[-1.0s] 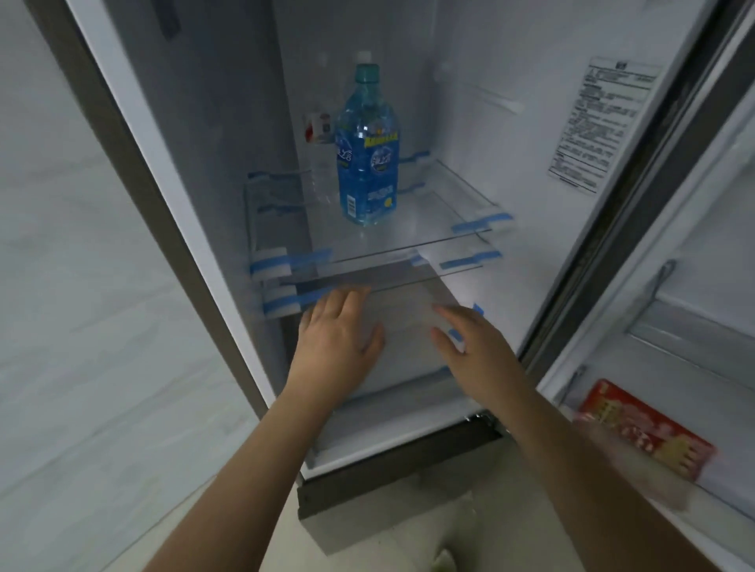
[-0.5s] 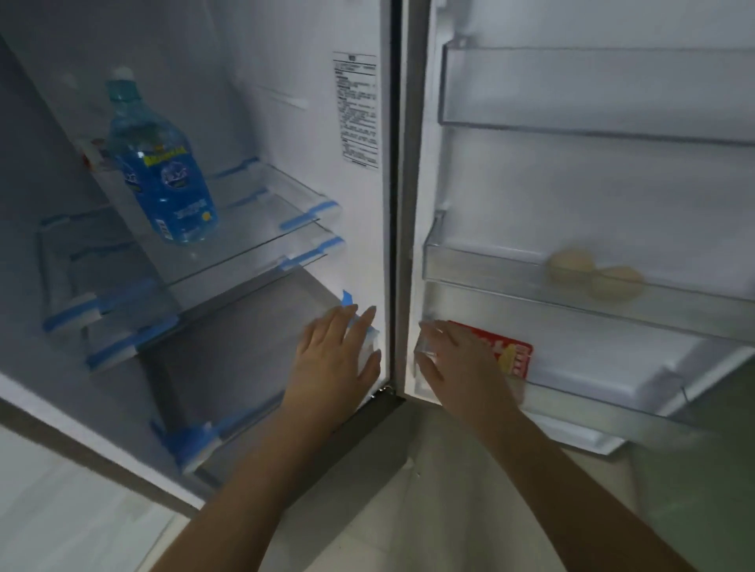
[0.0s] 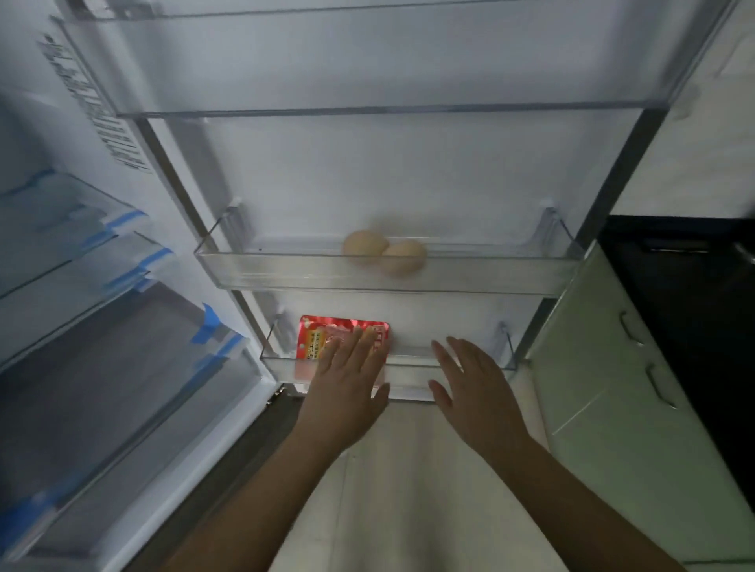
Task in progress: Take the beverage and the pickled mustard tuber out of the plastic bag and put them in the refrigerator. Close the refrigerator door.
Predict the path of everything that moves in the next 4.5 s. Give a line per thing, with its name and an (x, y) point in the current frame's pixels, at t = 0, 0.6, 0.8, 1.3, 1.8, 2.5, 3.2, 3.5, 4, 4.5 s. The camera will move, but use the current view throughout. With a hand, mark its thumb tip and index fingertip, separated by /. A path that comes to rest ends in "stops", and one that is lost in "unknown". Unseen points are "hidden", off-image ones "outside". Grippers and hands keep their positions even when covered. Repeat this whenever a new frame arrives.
refrigerator door: (389, 177) (389, 177) (389, 177) (383, 222) (373, 273) (371, 418) (204, 464) (94, 485) outside outside
left hand: (386, 387)/(383, 341) (413, 418)/(415, 361) (410, 413)/(415, 363) (369, 458)/(388, 402) (308, 504)/(337, 458) outside outside outside outside outside
right hand: (433, 377)/(440, 348) (452, 431)/(461, 367) (450, 440)/(461, 373) (426, 503)/(444, 425) (366, 558)/(379, 498) outside outside outside outside outside

